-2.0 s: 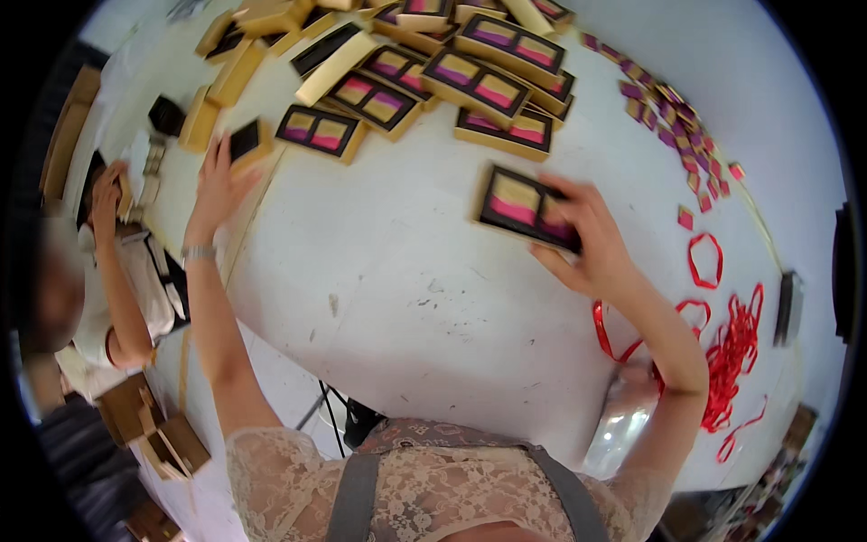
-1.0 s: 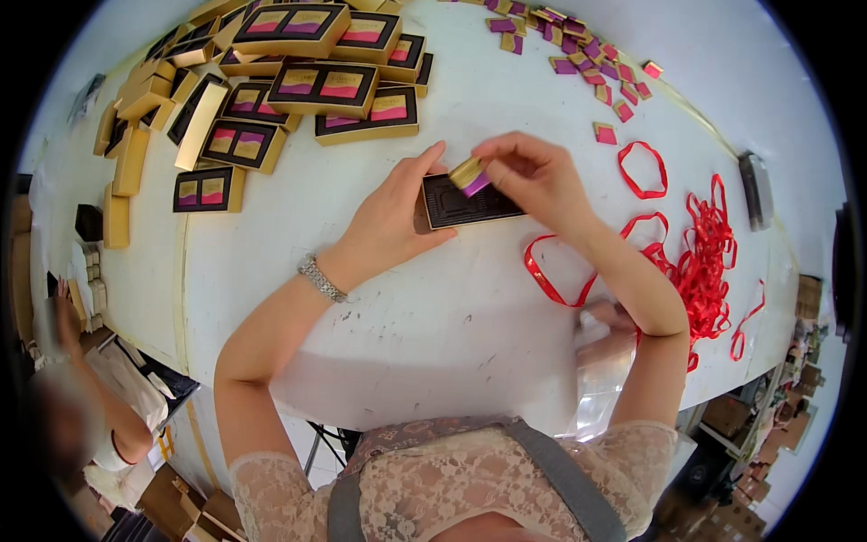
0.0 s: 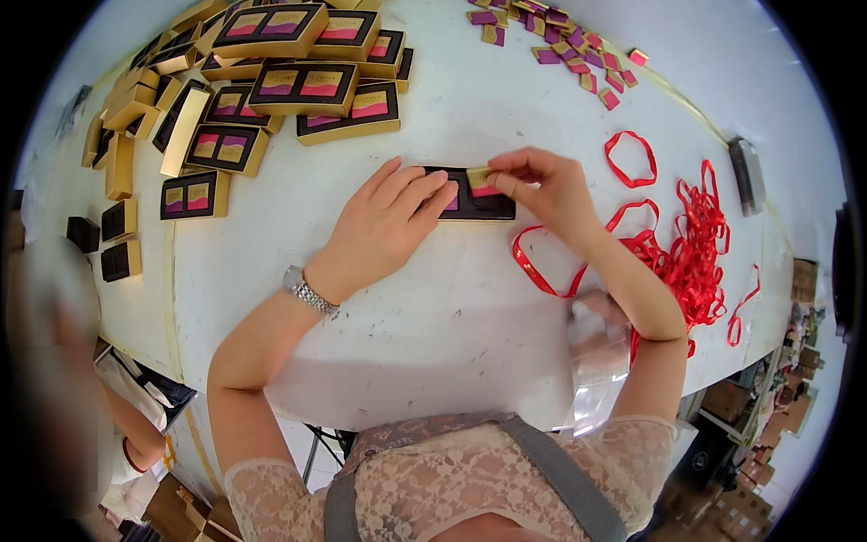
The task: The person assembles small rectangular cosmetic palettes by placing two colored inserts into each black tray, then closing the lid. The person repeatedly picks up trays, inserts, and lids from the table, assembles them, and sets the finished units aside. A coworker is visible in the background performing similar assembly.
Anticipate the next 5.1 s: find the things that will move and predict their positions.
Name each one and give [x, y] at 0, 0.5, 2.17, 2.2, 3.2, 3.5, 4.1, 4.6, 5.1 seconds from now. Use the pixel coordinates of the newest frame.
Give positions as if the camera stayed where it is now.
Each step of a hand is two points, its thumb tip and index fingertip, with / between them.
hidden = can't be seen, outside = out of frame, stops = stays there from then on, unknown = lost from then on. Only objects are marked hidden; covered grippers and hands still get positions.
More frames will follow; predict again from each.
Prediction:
gold box with black tray: [461, 194] [460, 199] [283, 54] stops
gold box with black tray: [119, 220] [115, 205] [457, 192] [460, 190] [456, 190] [440, 189] [414, 200] stops
purple and gold square insert: [444, 195] [445, 196] [256, 51] stops
pink and gold square insert: [482, 182] [491, 203] [301, 44] stops
purple and gold square insert: hidden hidden [420, 190] [425, 189] [442, 193] [435, 189] [401, 204] [403, 206] [410, 206]
pink and gold square insert: hidden hidden hidden hidden [526, 153] [506, 165] [512, 168] [437, 205] [446, 194]
left hand: [423, 223]/[447, 191] [144, 205]/[122, 193] [438, 224]/[440, 160] [437, 226]/[446, 168] [432, 224]/[450, 171] [423, 221]/[439, 169] [388, 234]/[406, 183] [391, 236]/[407, 184] [402, 233]/[412, 182]
right hand: [501, 177]/[498, 158] [481, 228]/[485, 198] [445, 223]/[445, 203] [448, 230]/[451, 211] [538, 162]/[517, 143] [510, 169]/[495, 153] [505, 175]/[510, 165] [439, 185]/[446, 180] [455, 224]/[437, 199]

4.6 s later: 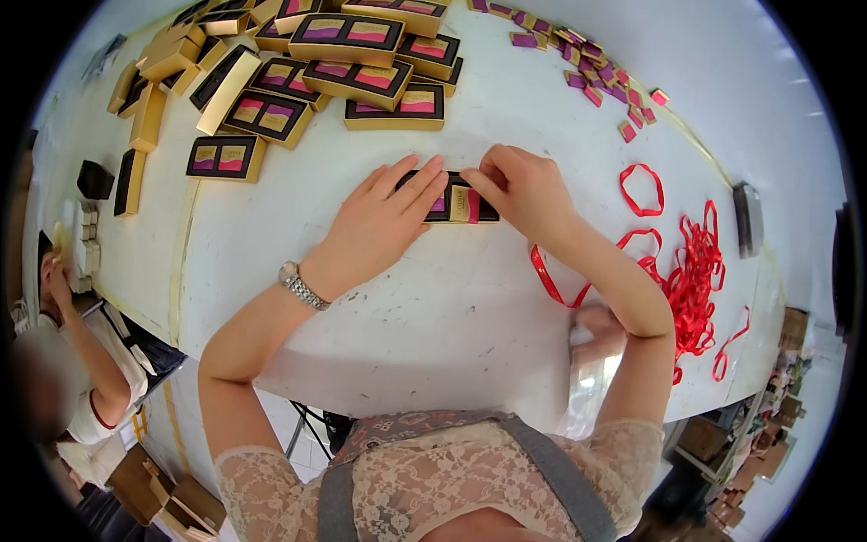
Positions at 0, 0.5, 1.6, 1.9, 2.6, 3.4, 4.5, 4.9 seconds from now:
gold box with black tray: [450, 198] [452, 195] [228, 194] [228, 194] [228, 194] [228, 194] [225, 208] [232, 125]
gold box with black tray: hidden hidden hidden hidden [212, 106] [212, 106] [212, 106] [199, 132]
gold box with black tray: [219, 76] [219, 76] [210, 74] [219, 238] stops
gold box with black tray: [225, 157] [225, 157] [225, 157] [225, 157] [225, 157] [225, 157] [254, 107] [263, 93]
gold box with black tray: [267, 118] [267, 118] [267, 118] [267, 118] [267, 118] [267, 118] [282, 105] [303, 68]
gold box with black tray: hidden hidden hidden hidden [93, 128] [96, 126] [72, 218] [74, 237]
gold box with black tray: hidden hidden [129, 75] [129, 75] [162, 91] [181, 85] [163, 158] [143, 156]
purple and gold square insert: [433, 201] [442, 201] [215, 187] [215, 187] [215, 187] [215, 187] [224, 137] [228, 122]
pink and gold square insert: [465, 205] [474, 196] [224, 204] [224, 204] [224, 204] [224, 204] hidden hidden
left hand: [417, 227]/[443, 180] [427, 227]/[446, 179] [227, 80]/[223, 67] [162, 111]/[155, 99] [152, 118]/[149, 113] [160, 116]/[149, 101] [162, 185]/[159, 166] [209, 164]/[180, 118]
right hand: [471, 186]/[478, 182] [479, 224]/[468, 198] [227, 62]/[218, 48] outside [297, 33]/[284, 20] outside [223, 181]/[205, 133] [244, 145]/[248, 98]

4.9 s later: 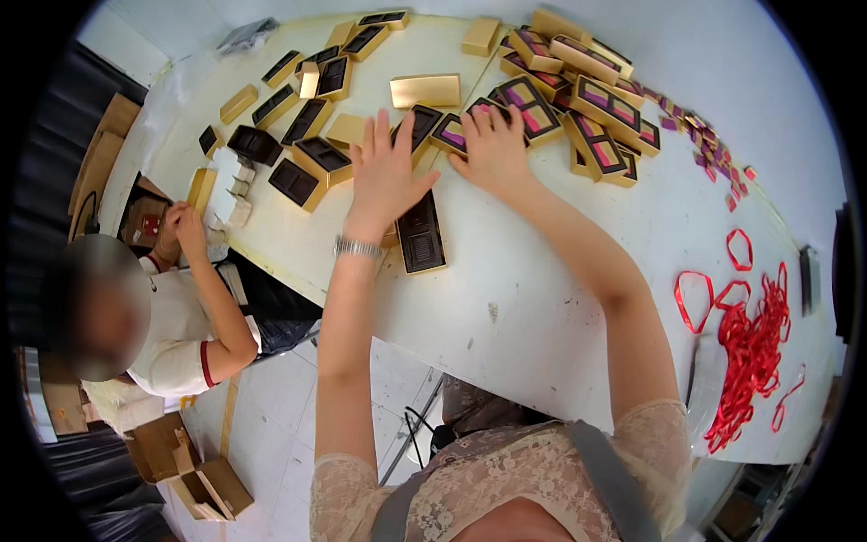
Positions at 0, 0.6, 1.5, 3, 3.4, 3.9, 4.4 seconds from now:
gold box with black tray: [457, 137] [454, 139] [440, 61] stops
gold box with black tray: [413, 133] [437, 140] [476, 152] [616, 239] [632, 230] [639, 228] [641, 237]
gold box with black tray: [490, 119] [492, 127] [487, 56] [477, 58] stops
gold box with black tray: [528, 110] [538, 119] [523, 59] [510, 57] stops
gold box with black tray: [352, 133] [342, 116] [433, 194] stops
purple and gold square insert: [454, 133] [448, 133] [425, 57] stops
pink and gold square insert: hidden [473, 150] [449, 59] stops
purple and gold square insert: hidden hidden hidden hidden [677, 166] [632, 220] [631, 233]
left hand: [429, 164]/[407, 112] [437, 111]/[405, 108] [491, 193]/[481, 154] [597, 267]/[627, 224] [622, 248]/[649, 214] [632, 249]/[642, 178] [623, 255]/[650, 217]
right hand: [457, 158]/[470, 119] [474, 204]/[470, 155] [468, 104]/[469, 78] [659, 198]/[656, 210] [683, 170]/[679, 161] [659, 224]/[653, 219] [682, 194]/[677, 185]

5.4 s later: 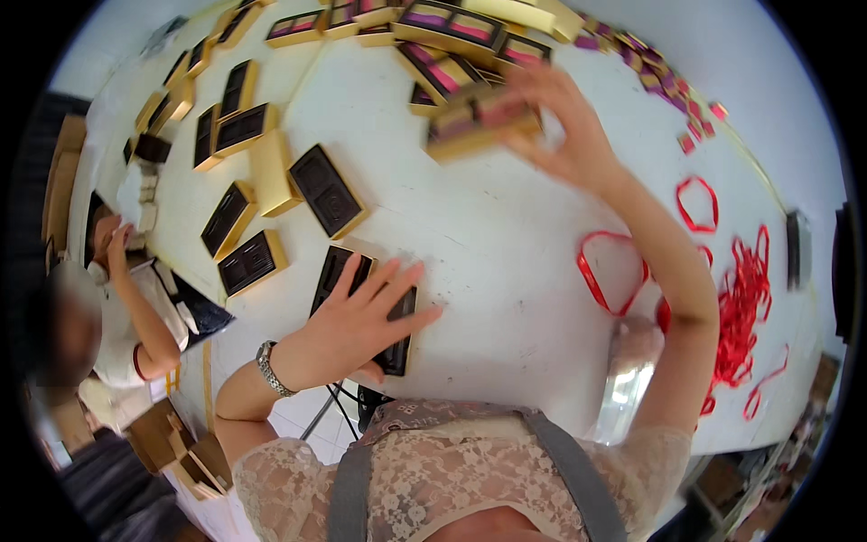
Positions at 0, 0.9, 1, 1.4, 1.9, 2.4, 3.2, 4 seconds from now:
gold box with black tray: [482, 122] [414, 65] stops
gold box with black tray: [393, 329] [543, 201] [545, 200] [549, 211] [542, 213] [547, 210] [544, 208] [432, 26]
gold box with black tray: [336, 279] [336, 279] [336, 279] [336, 279] [336, 279] [336, 279] [371, 251] [555, 187]
purple and gold square insert: [461, 117] [399, 47] stops
pink and gold square insert: [501, 106] [425, 60] stops
purple and gold square insert: hidden [605, 169] [560, 169] [532, 136] [534, 206] [538, 206] [529, 200] [413, 14]
pink and gold square insert: [687, 141] [687, 141] [687, 141] [687, 141] [687, 141] [682, 139] [567, 215] [440, 24]
left hand: [376, 382]/[426, 299] [508, 223]/[529, 144] [516, 224]/[533, 143] [513, 233]/[532, 174] [513, 225]/[523, 152] [509, 228]/[549, 194] [389, 297]/[392, 218] [527, 216]/[553, 171]
right hand: [499, 126]/[504, 88] [608, 181]/[600, 157] [579, 184]/[571, 168] [562, 161]/[559, 146] [559, 218]/[535, 201] [678, 138]/[682, 130] [552, 237]/[558, 209] [601, 165]/[596, 146]

